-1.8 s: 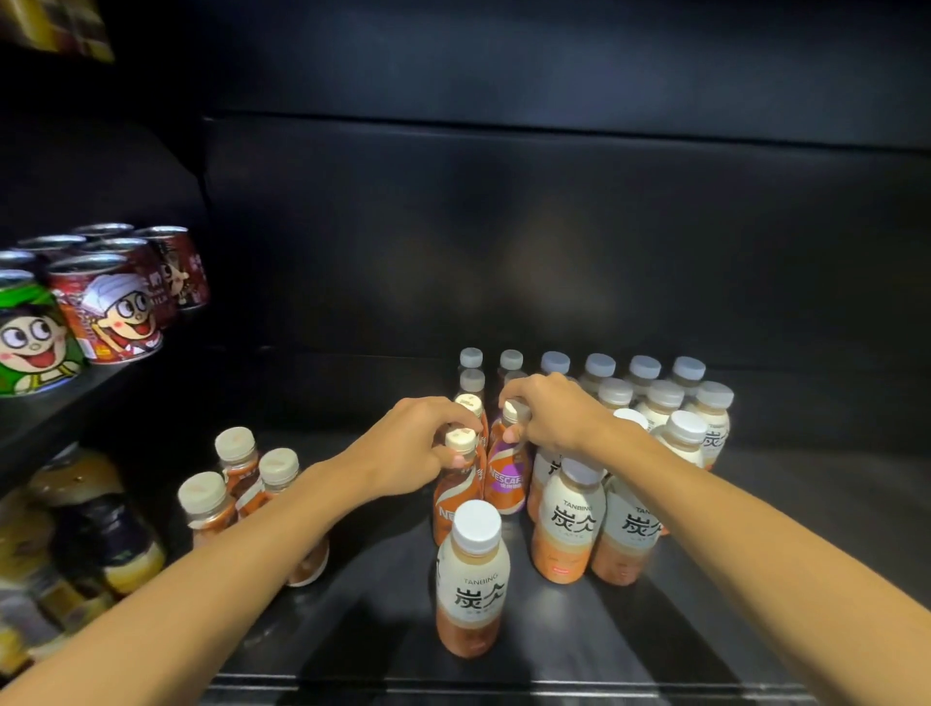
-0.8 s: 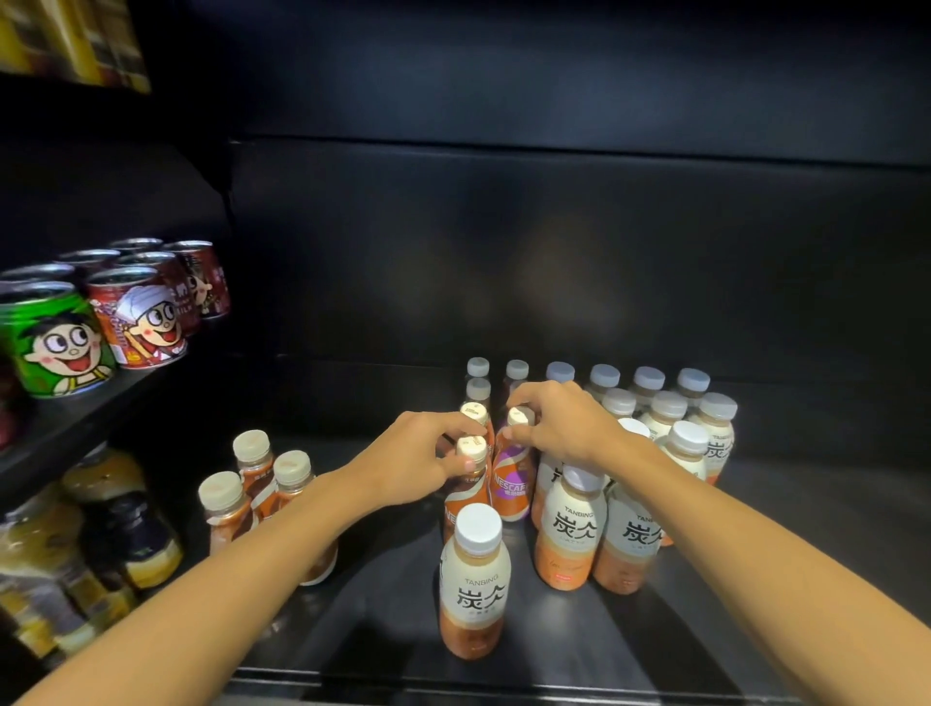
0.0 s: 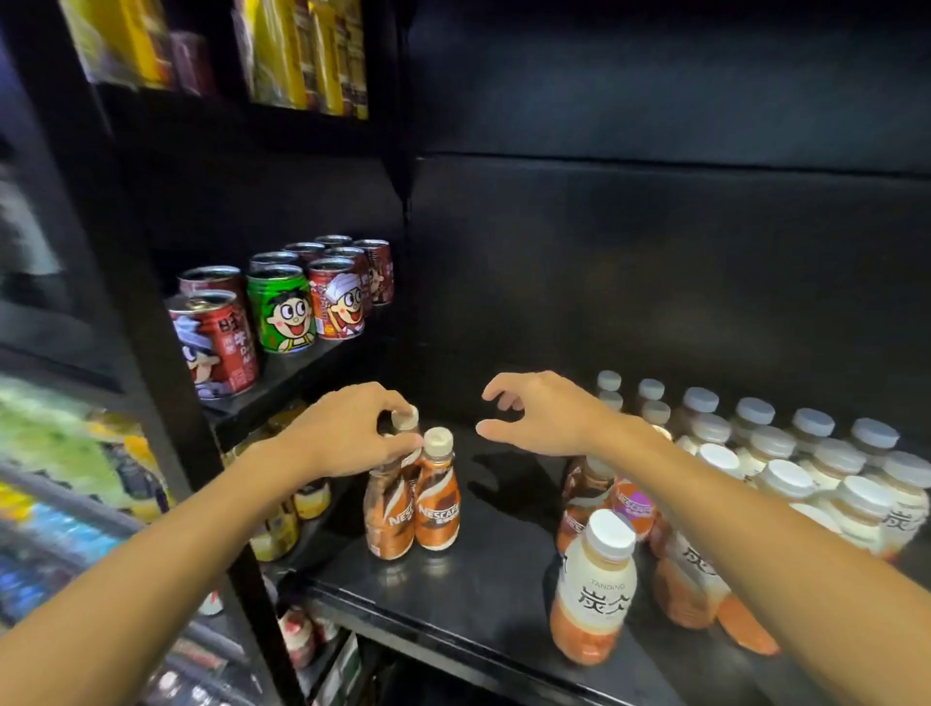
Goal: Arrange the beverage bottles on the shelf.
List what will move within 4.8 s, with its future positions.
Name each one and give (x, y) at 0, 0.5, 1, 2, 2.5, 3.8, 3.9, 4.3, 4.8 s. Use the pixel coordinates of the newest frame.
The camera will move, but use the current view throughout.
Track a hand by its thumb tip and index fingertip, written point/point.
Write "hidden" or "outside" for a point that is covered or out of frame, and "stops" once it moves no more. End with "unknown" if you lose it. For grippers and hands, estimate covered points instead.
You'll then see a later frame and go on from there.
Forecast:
orange Nescafe bottle: (388, 509) (378, 502) (468, 517) (545, 517) (531, 505) (551, 516) (553, 515) (597, 548) (696, 575)
orange Nescafe bottle: (436, 495) (435, 496) (525, 513) (580, 521) (569, 519) (652, 492) stops
white and orange Tanbing bottle: (595, 590) (595, 590) (595, 590) (595, 590) (595, 590) (603, 594) (603, 596) (685, 632) (816, 675)
left hand: (426, 437)/(414, 410) (400, 469)/(402, 439) (467, 477)/(477, 454) (538, 480)/(552, 456) (529, 472)/(544, 446) (547, 527)/(539, 462) (544, 530)/(535, 466) (580, 575)/(575, 517) (654, 589)/(631, 538)
right hand: (479, 424)/(482, 393) (427, 458)/(425, 441) (515, 463)/(525, 454) (577, 474)/(596, 479) (569, 473)/(586, 474) (582, 598)/(601, 527) (582, 599)/(609, 533) (663, 627)/(691, 571) (801, 685)/(838, 618)

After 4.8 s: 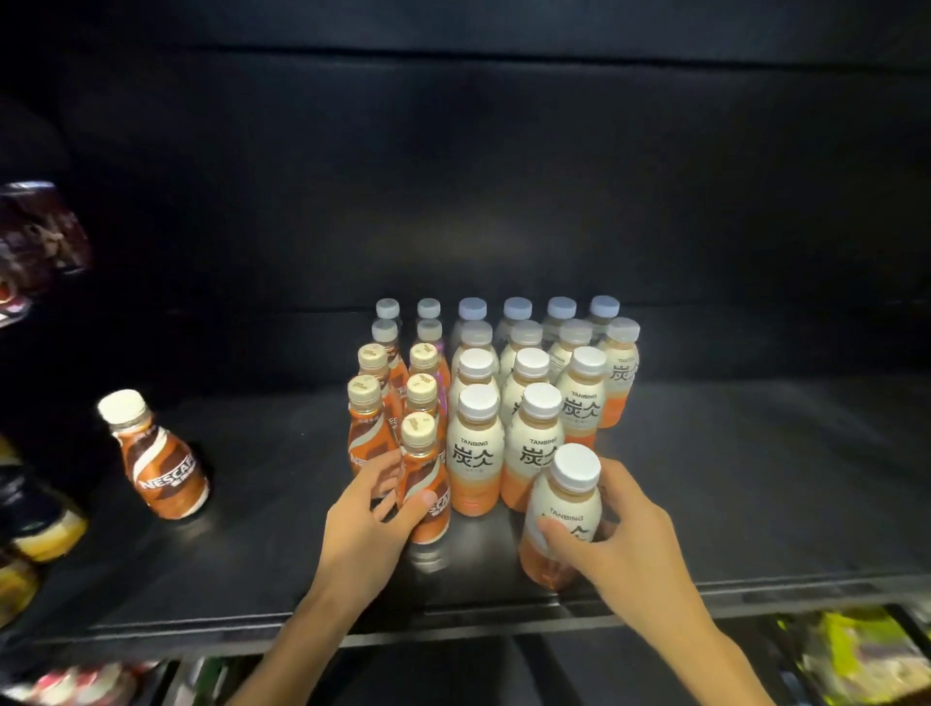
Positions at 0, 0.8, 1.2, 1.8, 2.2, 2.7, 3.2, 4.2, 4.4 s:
orange Nescafe bottle: (157, 460) (157, 460) (157, 460) (157, 460) (157, 460) (157, 460) (157, 460) (159, 456) (192, 462)
white and orange Tanbing bottle: (561, 517) (648, 425) (632, 406) stops
left hand: (432, 497)/(412, 457) (450, 509)/(425, 458) (433, 511)/(408, 454) (437, 520)/(412, 464) (455, 526)/(410, 474) (448, 528)/(416, 477) (444, 527)/(413, 471) (196, 498)/(143, 458) (206, 499)/(169, 460)
right hand: (540, 533)/(563, 468) (637, 421)/(653, 382) (625, 403)/(636, 367) (623, 427)/(636, 377) (611, 435)/(635, 398) (612, 434)/(636, 394) (612, 434)/(638, 395) (474, 586)/(500, 545) (474, 619)/(496, 537)

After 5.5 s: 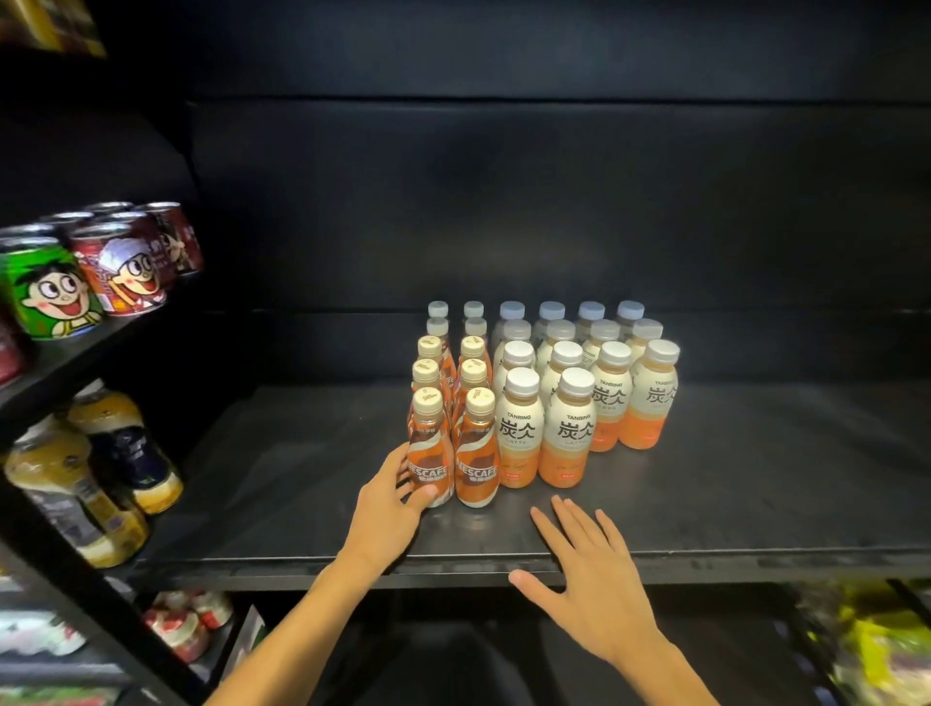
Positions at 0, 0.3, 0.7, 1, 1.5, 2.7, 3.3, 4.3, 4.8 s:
orange Nescafe bottle: (476, 451) (476, 451) (476, 450) (475, 450) (468, 452) (604, 426) stops
orange Nescafe bottle: (429, 451) (429, 450) (427, 451) (426, 450) (421, 449) (441, 429) stops
left hand: (430, 489)/(421, 447) (439, 481)/(402, 430) (454, 472)/(425, 412) (454, 491)/(420, 426) (445, 485)/(417, 438) (549, 398)/(537, 363) (537, 391)/(528, 361) (629, 361)/(618, 335) (631, 370)/(608, 355)
right hand: (513, 573)/(538, 534) (513, 566)/(531, 501) (464, 453)/(497, 425) (460, 466)/(494, 438) (466, 465)/(485, 424) (563, 395)/(582, 371) (559, 394)/(570, 370) (655, 358)/(655, 339) (651, 360)/(656, 352)

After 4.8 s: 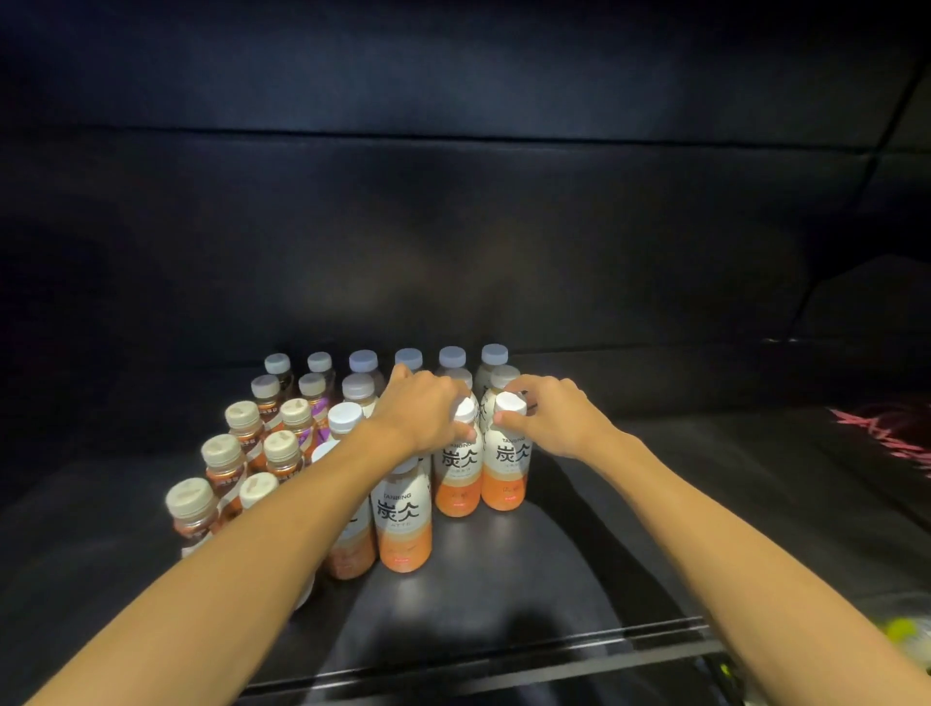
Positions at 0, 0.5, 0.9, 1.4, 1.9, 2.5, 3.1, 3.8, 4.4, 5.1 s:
white and orange Tanbing bottle: (506, 453) (505, 453) (514, 482) (516, 502) stops
white and orange Tanbing bottle: (458, 460) (457, 460) (463, 495) (461, 511) (462, 503) stops
white and orange Tanbing bottle: (456, 395) (456, 395) (456, 395) (456, 395) (456, 395) (456, 395) (461, 412) (460, 417) stops
white and orange Tanbing bottle: (500, 384) (500, 384) (500, 384) (500, 384) (500, 384) (500, 384) (504, 414) (506, 414) (509, 421) (515, 416)
left hand: (475, 428)/(453, 411) (480, 424)/(460, 405) (487, 467)/(462, 443) (477, 492)/(474, 454) (477, 484)/(473, 446) (475, 480)/(475, 439) (472, 381)/(468, 365) (476, 407)/(470, 391) (466, 403)/(476, 406) (474, 393)/(477, 396)
right hand: (496, 416)/(506, 404) (494, 426)/(500, 399) (502, 457)/(512, 436) (505, 480)/(522, 464) (502, 480)/(512, 442) (505, 477)/(512, 443) (501, 389)/(511, 375) (492, 403)/(499, 384) (498, 418)/(501, 415) (492, 392)/(505, 409)

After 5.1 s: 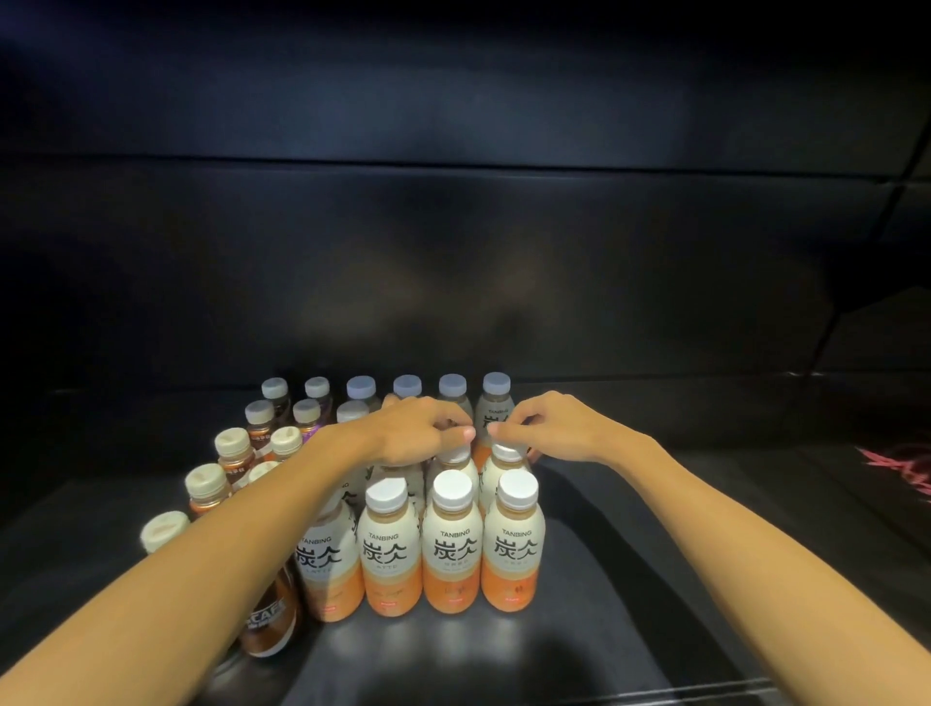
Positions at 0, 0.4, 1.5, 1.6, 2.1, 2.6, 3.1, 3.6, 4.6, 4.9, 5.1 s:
white and orange Tanbing bottle: (512, 543) (512, 543) (512, 543) (512, 543) (512, 543) (512, 543) (512, 543) (515, 554) (545, 626) stops
white and orange Tanbing bottle: (329, 558) (329, 558) (329, 558) (329, 558) (329, 558) (329, 558) (329, 558) (330, 564) (322, 648) (321, 661) (319, 656)
white and orange Tanbing bottle: (390, 549) (390, 549) (390, 549) (390, 549) (390, 549) (390, 549) (390, 549) (393, 550) (399, 631) (398, 643) (396, 642)
white and orange Tanbing bottle: (451, 543) (451, 543) (451, 543) (451, 543) (451, 543) (451, 543) (451, 543) (452, 551) (473, 627) stops
white and orange Tanbing bottle: (452, 393) (456, 406) (457, 418) stops
white and orange Tanbing bottle: (495, 403) (497, 407) (500, 416) stops
left hand: (470, 426)/(474, 428) (463, 388)/(461, 373) (468, 407)/(465, 395) (467, 411)/(463, 401) (464, 405)/(467, 403) (444, 401)/(445, 382) (390, 512)/(383, 474) (400, 521)/(384, 497) (408, 604)/(407, 552) (404, 621)/(411, 559) (402, 622)/(407, 558)
right hand: (489, 425)/(503, 443) (491, 391)/(507, 381) (491, 410)/(494, 394) (491, 415)/(494, 399) (493, 413)/(496, 405) (468, 402)/(479, 379) (434, 512)/(460, 479) (434, 520)/(474, 503) (456, 602)/(478, 564) stops

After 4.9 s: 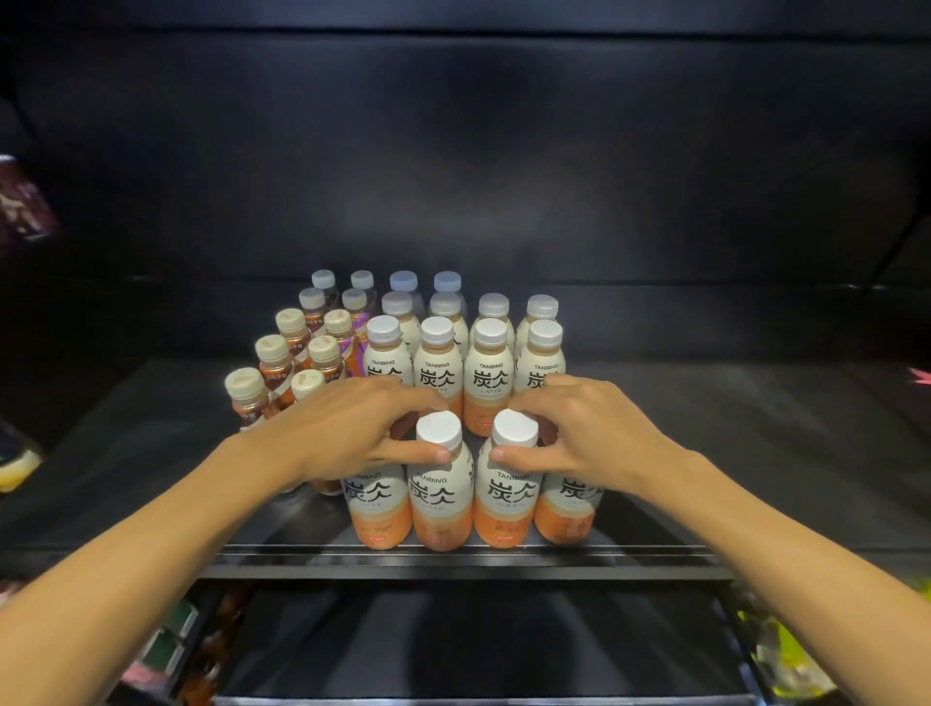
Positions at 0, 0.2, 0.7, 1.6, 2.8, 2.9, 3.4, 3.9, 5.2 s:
white and orange Tanbing bottle: (377, 492) (375, 489) (377, 478) stops
white and orange Tanbing bottle: (386, 360) (386, 360) (386, 360) (386, 360) (390, 374) (390, 373) (385, 391) (386, 395) (388, 399)
white and orange Tanbing bottle: (438, 370) (438, 370) (438, 370) (438, 370) (438, 370) (439, 372) (438, 388) (442, 393) (443, 398)
left hand: (448, 454)/(453, 415) (447, 455)/(450, 414) (448, 442)/(450, 402) (405, 456)/(416, 395) (401, 363)/(409, 331) (396, 357)/(405, 327) (394, 380)/(405, 345) (401, 378)/(412, 362) (504, 341)/(507, 344)
right hand: (493, 446)/(509, 427) (492, 446)/(506, 421) (489, 441)/(507, 414) (569, 472)/(551, 419) (449, 345)/(457, 316) (430, 344)/(441, 318) (412, 368)/(436, 358) (418, 382)/(428, 379) (529, 346)/(527, 336)

